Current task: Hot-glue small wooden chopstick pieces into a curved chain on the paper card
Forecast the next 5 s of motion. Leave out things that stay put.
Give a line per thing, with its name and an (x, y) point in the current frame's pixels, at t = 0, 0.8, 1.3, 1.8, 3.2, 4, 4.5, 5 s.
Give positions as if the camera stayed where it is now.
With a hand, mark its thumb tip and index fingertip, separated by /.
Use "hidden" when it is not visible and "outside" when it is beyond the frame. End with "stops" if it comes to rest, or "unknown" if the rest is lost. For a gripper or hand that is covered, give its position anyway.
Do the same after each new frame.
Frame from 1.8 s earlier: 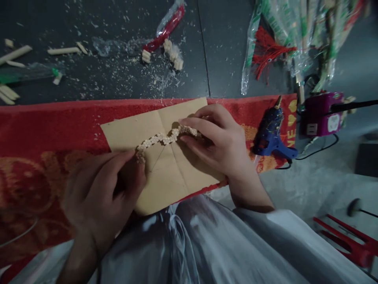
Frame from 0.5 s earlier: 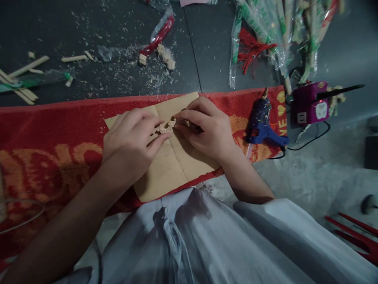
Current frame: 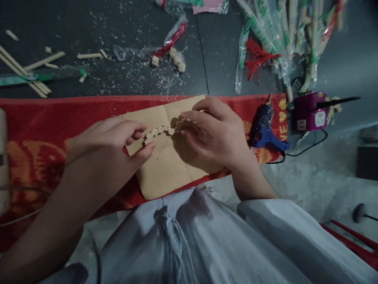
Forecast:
curved chain of glued wooden pieces: (169, 131) (163, 132) (162, 132) (162, 134) (161, 133) (171, 130) (174, 128) (173, 125)
left hand: (146, 137)/(144, 131) (142, 145)/(149, 135) (141, 144)/(147, 142) (141, 147)/(148, 145) (140, 142)/(148, 144) (145, 147)/(145, 133) (146, 150)/(146, 131) (147, 150)/(147, 133)
right hand: (184, 129)/(179, 119) (168, 130)/(164, 129) (167, 131)/(164, 131) (163, 131)/(164, 129) (165, 130)/(163, 129) (187, 101)/(177, 109) (203, 111)/(198, 118) (196, 143)/(202, 132)

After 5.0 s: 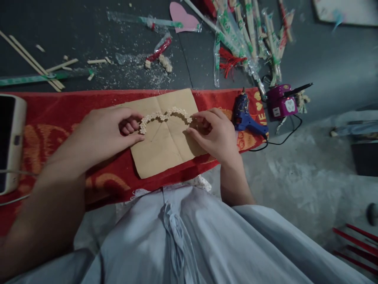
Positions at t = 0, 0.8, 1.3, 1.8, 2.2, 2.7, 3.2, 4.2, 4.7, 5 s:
small wooden chopstick cluster: hidden hidden hidden hidden hidden hidden hidden (158, 71) (141, 87) (124, 83)
wooden pieces in clear plastic wrap: (165, 63) (165, 63) (165, 63) (165, 63) (165, 63) (165, 63) (165, 63) (152, 69) (134, 85) (133, 86)
left hand: (142, 134)/(143, 122) (143, 134)/(143, 121) (143, 135)/(143, 122) (142, 134)/(143, 121) (143, 135)/(144, 121) (138, 135)/(142, 122) (119, 122)/(135, 112) (121, 110)/(132, 104) (137, 95)/(129, 83) (135, 91)/(126, 80)
right hand: (186, 130)/(191, 120) (199, 130)/(195, 134) (200, 125)/(207, 138) (196, 125)/(201, 138) (196, 126)/(200, 138) (200, 120)/(201, 128) (175, 61)/(168, 64) (151, 61)/(160, 69) (127, 78)/(138, 83) (114, 80)/(131, 86)

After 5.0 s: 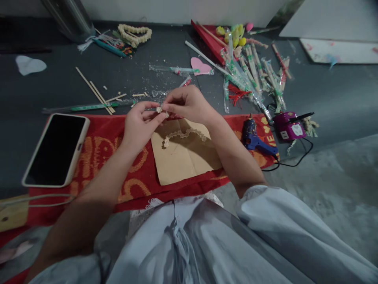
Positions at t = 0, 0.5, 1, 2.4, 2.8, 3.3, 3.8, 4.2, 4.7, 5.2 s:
left hand: (165, 115)/(159, 107) (162, 117)/(156, 105) (164, 108)/(150, 102) (163, 115)/(162, 111) (159, 112)/(157, 110) (160, 105)/(157, 112) (166, 111)/(159, 119) (162, 104)/(151, 111) (131, 92)/(122, 90) (170, 118)/(163, 110)
right hand: (155, 108)/(164, 112) (154, 110)/(163, 111) (160, 103)/(167, 107) (167, 110)/(166, 118) (173, 106)/(170, 111) (175, 103)/(169, 100) (156, 115)/(155, 112) (161, 110)/(158, 110) (164, 114)/(158, 114) (162, 121)/(163, 120)

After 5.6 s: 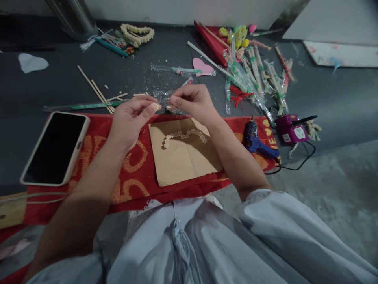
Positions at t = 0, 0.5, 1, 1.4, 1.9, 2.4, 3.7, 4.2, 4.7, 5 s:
small wooden chopstick cluster: (158, 106) (155, 107) (153, 110) (160, 112) (161, 114) (160, 113) (158, 112) (160, 115) (161, 114) (161, 111)
left hand: (159, 106)/(158, 107) (157, 103)/(157, 114) (153, 114)/(153, 110) (161, 116)/(162, 113) (166, 117)/(164, 113) (159, 111)/(157, 116) (160, 116)/(159, 114) (160, 116)/(158, 120) (165, 116)/(160, 115) (165, 114)/(164, 109)
right hand: (165, 97)/(169, 105) (189, 80)/(189, 87) (170, 102)/(163, 98) (155, 115)/(158, 114) (160, 117)/(159, 117) (153, 114)/(162, 115) (154, 114)/(160, 121) (158, 117)/(163, 118) (172, 112)/(169, 116) (186, 96)/(181, 100)

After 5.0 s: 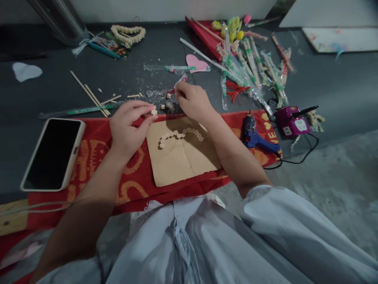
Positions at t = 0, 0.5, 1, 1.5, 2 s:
left hand: (158, 114)/(157, 109) (160, 117)/(158, 111) (158, 112)/(155, 111) (158, 115)/(158, 110) (163, 122)/(158, 115)
right hand: (180, 95)/(175, 100) (163, 114)/(157, 109) (182, 90)/(179, 97) (180, 92)/(177, 94) (150, 117)/(151, 116)

